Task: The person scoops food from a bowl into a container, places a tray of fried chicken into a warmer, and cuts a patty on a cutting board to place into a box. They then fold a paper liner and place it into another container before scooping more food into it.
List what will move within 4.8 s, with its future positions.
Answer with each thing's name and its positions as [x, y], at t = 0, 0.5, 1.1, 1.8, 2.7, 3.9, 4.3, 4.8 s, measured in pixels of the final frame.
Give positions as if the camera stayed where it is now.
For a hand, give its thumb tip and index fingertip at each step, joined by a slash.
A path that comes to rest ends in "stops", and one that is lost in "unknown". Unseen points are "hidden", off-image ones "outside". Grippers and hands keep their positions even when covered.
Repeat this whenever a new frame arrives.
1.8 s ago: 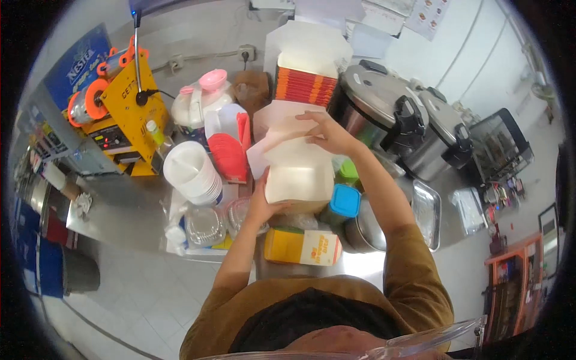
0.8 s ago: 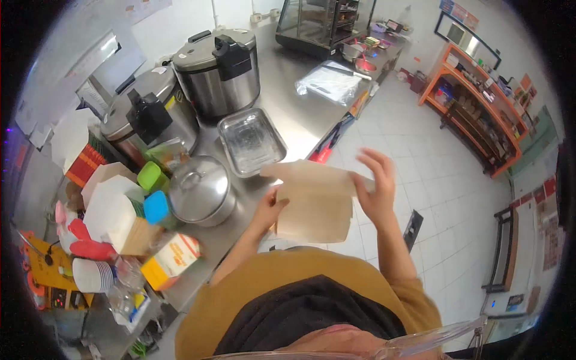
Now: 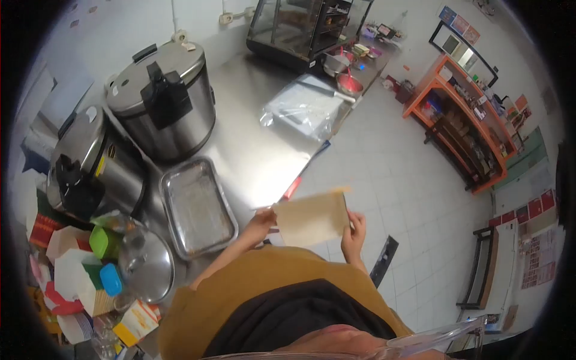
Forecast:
white and orange paper takeout box: [311, 219] [287, 168] [267, 153] [244, 178] stops
left hand: [276, 213]/[282, 211] [260, 177]/[255, 179] [250, 166]/[249, 173] [279, 310]/[279, 308] outside outside outside outside/[105, 358]
right hand: [347, 227]/[347, 211] [321, 164]/[315, 152] [293, 141]/[285, 133] [220, 156]/[216, 143] outside [104, 353]/[103, 352] [97, 359]/[97, 359] unknown

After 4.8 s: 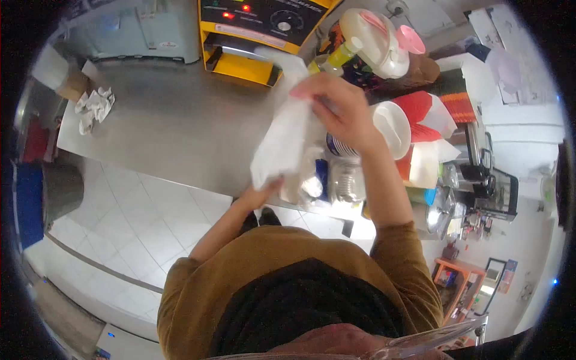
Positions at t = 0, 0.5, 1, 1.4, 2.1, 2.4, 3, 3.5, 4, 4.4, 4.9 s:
white paper liner sheet: [283, 126] [376, 210] [413, 277] [410, 296] [385, 269] [386, 253] [416, 265] [414, 297] [416, 307] [442, 294] [448, 287]
second white paper liner sheet: hidden hidden hidden hidden hidden [310, 218] [293, 157] [293, 157] [293, 157] [293, 157] hidden
left hand: [279, 180]/[281, 168] [327, 202]/[329, 187] [412, 272]/[413, 264] [424, 284]/[416, 282] [371, 274]/[371, 260] [325, 202]/[317, 181] [395, 231]/[398, 222] [416, 276]/[425, 259] [427, 288]/[432, 285] [456, 274]/[452, 274] [459, 272]/[454, 271]
right hand: [309, 101]/[299, 94] [415, 238]/[441, 218] [426, 295]/[432, 287] [416, 308]/[420, 305] [416, 275]/[418, 271] [425, 259]/[427, 253] [423, 279]/[431, 273] [412, 317]/[417, 313] [413, 323]/[416, 321] [442, 310]/[440, 309] [445, 303]/[445, 302]

